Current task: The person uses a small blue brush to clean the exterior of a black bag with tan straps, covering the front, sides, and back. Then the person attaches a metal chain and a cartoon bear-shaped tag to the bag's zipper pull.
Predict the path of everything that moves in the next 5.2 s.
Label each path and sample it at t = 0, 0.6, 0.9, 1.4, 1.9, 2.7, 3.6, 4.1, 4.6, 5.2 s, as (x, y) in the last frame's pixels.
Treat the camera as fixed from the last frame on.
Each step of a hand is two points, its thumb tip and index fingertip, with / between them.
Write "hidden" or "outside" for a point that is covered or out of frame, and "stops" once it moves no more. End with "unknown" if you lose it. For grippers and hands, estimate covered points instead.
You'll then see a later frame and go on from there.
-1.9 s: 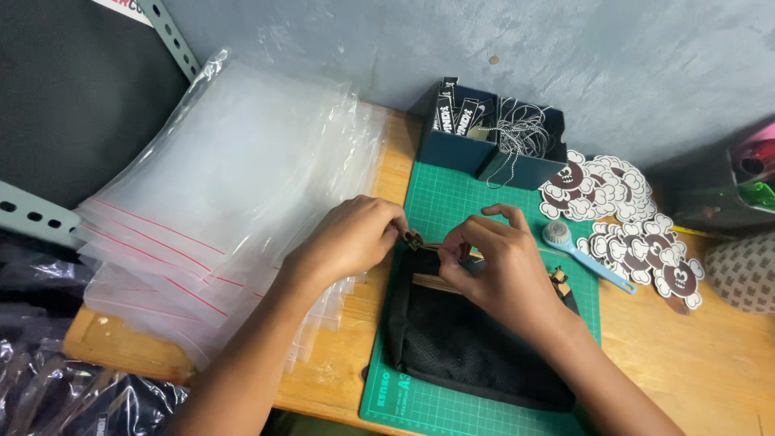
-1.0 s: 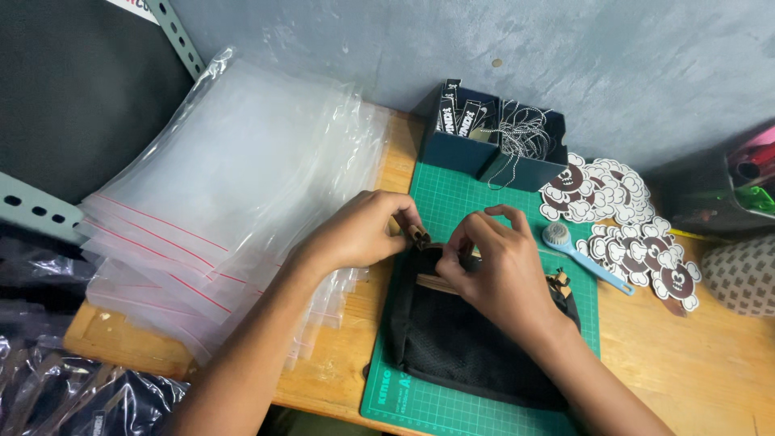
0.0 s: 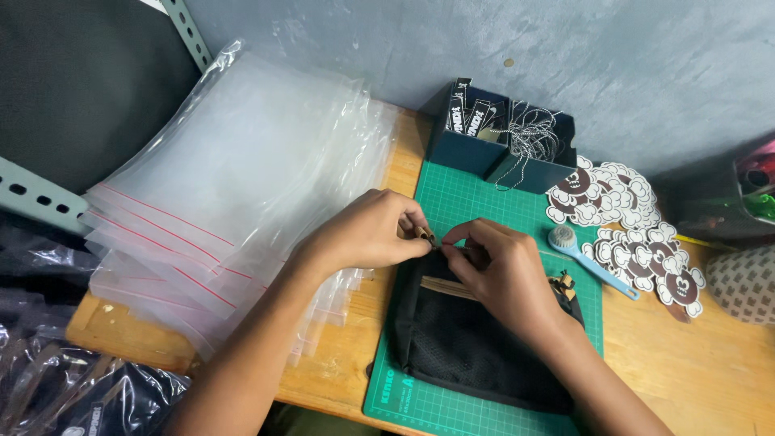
black bag with tan straps: (486, 333) (486, 332) (486, 332) (485, 331) (489, 329) (486, 330) (496, 332) (501, 336) (510, 337) (513, 333)
metal ball chain: (438, 243) (438, 248) (433, 244) (431, 239) (432, 240) (426, 245) (470, 238) (492, 231) (504, 248) (515, 250)
cartoon bear-shaped tag: (574, 182) (574, 182) (574, 182) (574, 182) (574, 182) (574, 182) (574, 182) (584, 182) (585, 175) (532, 258)
left hand: (435, 248)/(426, 238) (418, 248)/(425, 236) (420, 248)/(427, 236) (419, 244)/(430, 231) (420, 244)/(433, 227) (382, 232)/(371, 250) (463, 236)/(449, 238) (478, 246)/(480, 245) (484, 249)/(490, 250) (503, 251)/(501, 254)
right hand: (448, 254)/(447, 247) (446, 259)/(452, 255) (444, 256)/(446, 253) (438, 252)/(438, 247) (438, 250)/(440, 245) (462, 248)/(459, 243) (485, 243)/(483, 231) (574, 188)/(578, 178) (574, 187)/(609, 167) (544, 258)/(545, 235)

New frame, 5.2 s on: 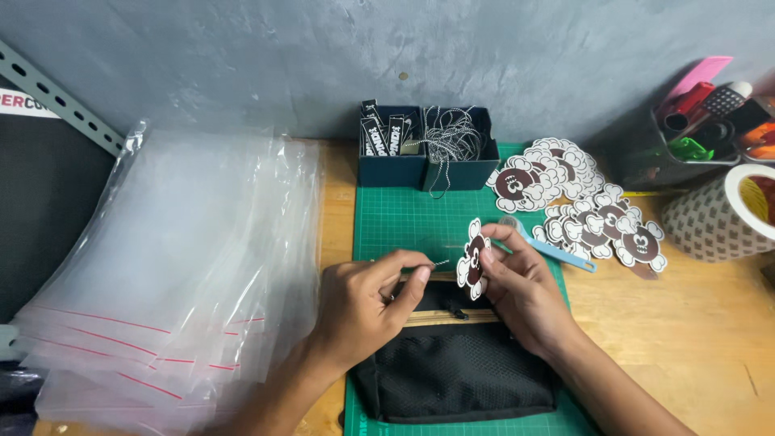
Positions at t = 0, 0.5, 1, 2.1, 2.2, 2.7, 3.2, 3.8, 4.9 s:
black bag with tan straps: (453, 351) (452, 351) (450, 352) (448, 354) (448, 354) (448, 354) (448, 353) (447, 353) (437, 294)
metal ball chain: (438, 264) (441, 268) (437, 268) (443, 274) (443, 273) (442, 271) (435, 268) (422, 269) (400, 220)
cartoon bear-shaped tag: (473, 259) (458, 272) (453, 278) (462, 278) (460, 279) (457, 281) (452, 279) (441, 281) (418, 233)
left hand: (425, 270)/(428, 271) (432, 273)/(437, 273) (429, 273)/(432, 274) (435, 278)/(437, 277) (434, 278)/(438, 276) (434, 278)/(439, 276) (430, 275)/(433, 274) (413, 274)/(414, 287) (374, 235)/(393, 205)
right hand: (483, 257)/(481, 233) (467, 269)/(461, 248) (463, 270)/(455, 253) (465, 268)/(451, 253) (463, 270)/(449, 257) (463, 270)/(450, 255) (460, 270)/(448, 254) (444, 275)/(445, 251) (434, 217)/(434, 218)

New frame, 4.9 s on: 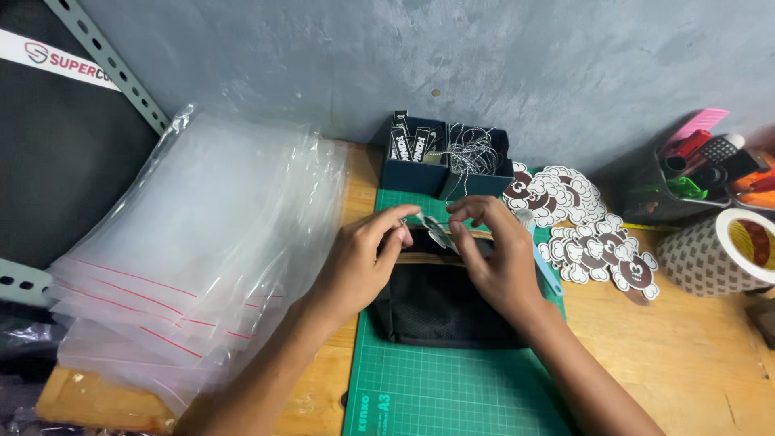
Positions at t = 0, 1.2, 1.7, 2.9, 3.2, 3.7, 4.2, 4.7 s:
metal ball chain: (424, 219) (420, 230) (420, 227) (422, 236) (425, 235) (425, 231) (419, 231) (405, 218)
cartoon bear-shaped tag: (440, 233) (425, 261) (418, 256) (423, 260) (423, 261) (416, 263) (414, 262) (405, 259)
left hand: (398, 230)/(419, 205) (411, 233)/(419, 226) (414, 227)/(420, 217) (414, 246)/(420, 201) (421, 243)/(423, 234) (414, 235)/(418, 236) (409, 229)/(418, 239) (401, 224)/(408, 216)
right hand: (455, 220)/(455, 221) (423, 229)/(422, 223) (427, 231)/(424, 229) (423, 241)/(420, 239) (431, 235)/(429, 234) (434, 234)/(429, 221) (425, 233)/(423, 231) (405, 220)/(404, 224)

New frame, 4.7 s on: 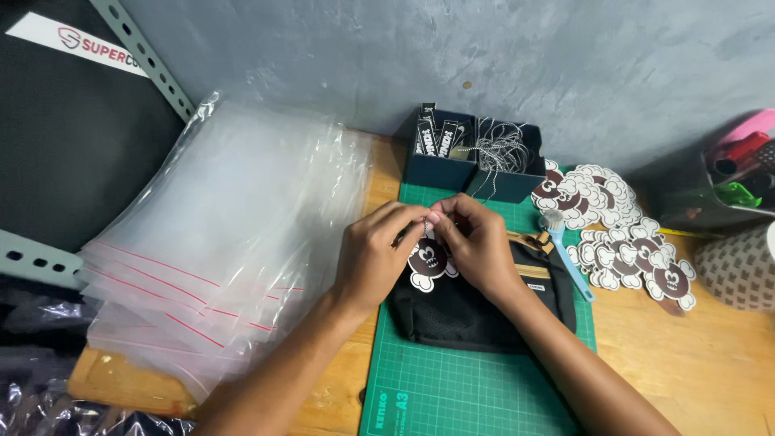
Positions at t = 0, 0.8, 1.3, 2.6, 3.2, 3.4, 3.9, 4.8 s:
metal ball chain: (430, 214) (424, 225) (424, 225) (420, 231) (425, 224) stops
left hand: (425, 221)/(434, 212) (423, 233)/(417, 235) (419, 226)/(419, 227) (416, 234)/(423, 233) (416, 228)/(423, 224) (416, 230)/(421, 225) (414, 226)/(412, 227) (420, 220)/(431, 214)
right hand: (429, 216)/(428, 220) (427, 228)/(429, 229) (430, 224)/(432, 226) (424, 238)/(426, 234) (424, 233)/(427, 225) (426, 229)/(429, 222) (422, 230)/(424, 227) (430, 226)/(431, 228)

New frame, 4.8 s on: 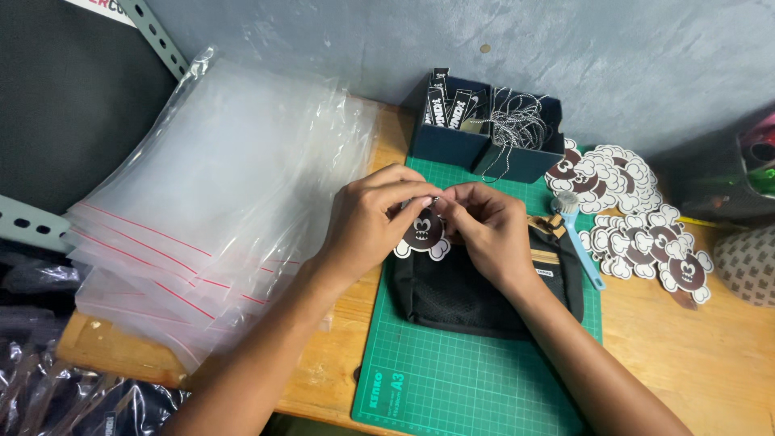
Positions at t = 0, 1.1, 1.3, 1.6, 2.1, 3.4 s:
left hand: (427, 196)/(440, 190) (427, 200)/(431, 201) (428, 197)/(429, 202) (422, 199)/(421, 205) (420, 196)/(419, 203) (432, 208)/(432, 201)
right hand: (437, 203)/(438, 205) (430, 208)/(425, 215) (432, 205)/(427, 211) (432, 204)/(427, 211) (421, 214)/(426, 206) (440, 197)/(436, 198)

